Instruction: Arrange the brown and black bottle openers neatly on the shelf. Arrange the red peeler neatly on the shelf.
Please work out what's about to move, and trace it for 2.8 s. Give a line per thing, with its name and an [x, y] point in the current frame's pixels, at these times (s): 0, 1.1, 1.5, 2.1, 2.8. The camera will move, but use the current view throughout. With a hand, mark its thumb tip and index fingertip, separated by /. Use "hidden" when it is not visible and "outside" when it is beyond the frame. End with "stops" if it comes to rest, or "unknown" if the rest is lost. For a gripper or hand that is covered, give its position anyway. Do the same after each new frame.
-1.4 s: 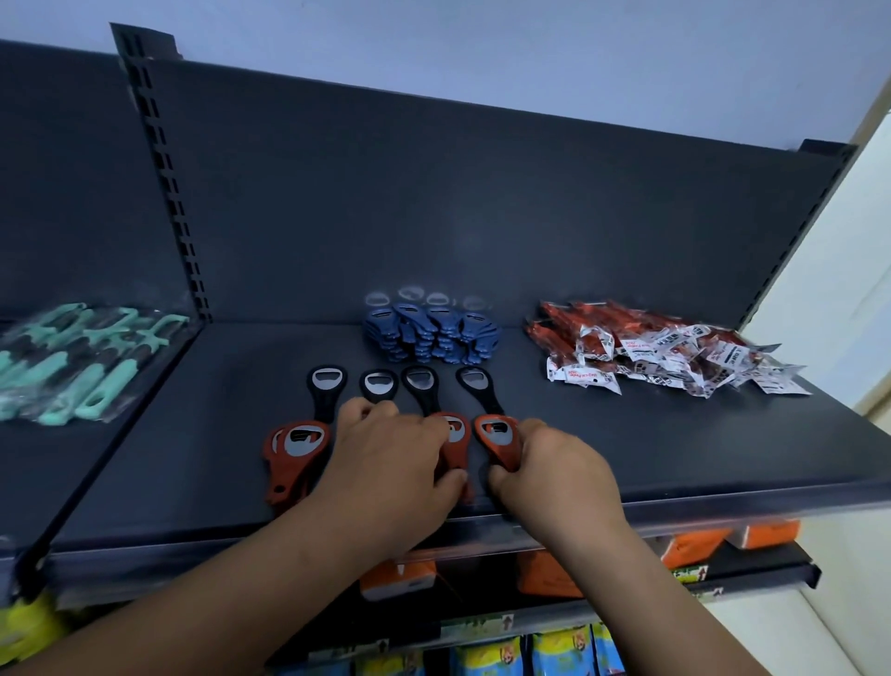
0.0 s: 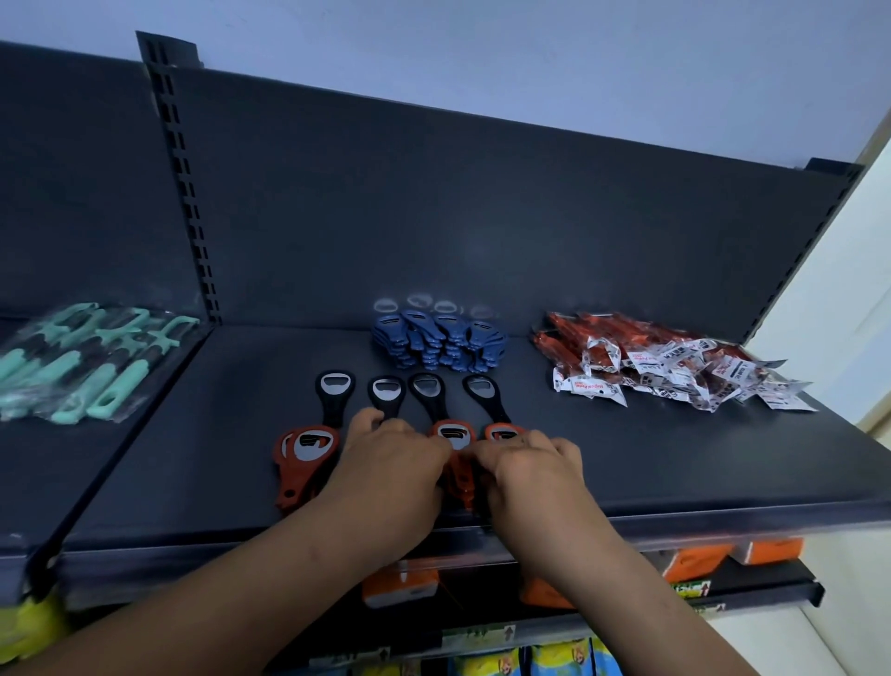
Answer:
stack of red-brown bottle openers: [302, 463] [285, 464] [280, 468] hidden hidden
left hand: [445, 465]/[446, 455] [310, 487]/[311, 448] [283, 420]/[292, 371] [500, 369]/[472, 311] [650, 374]/[625, 332]
right hand: [497, 469]/[455, 440] [338, 481]/[352, 438] [402, 445]/[412, 399] [609, 407]/[619, 381] [662, 369]/[646, 338]

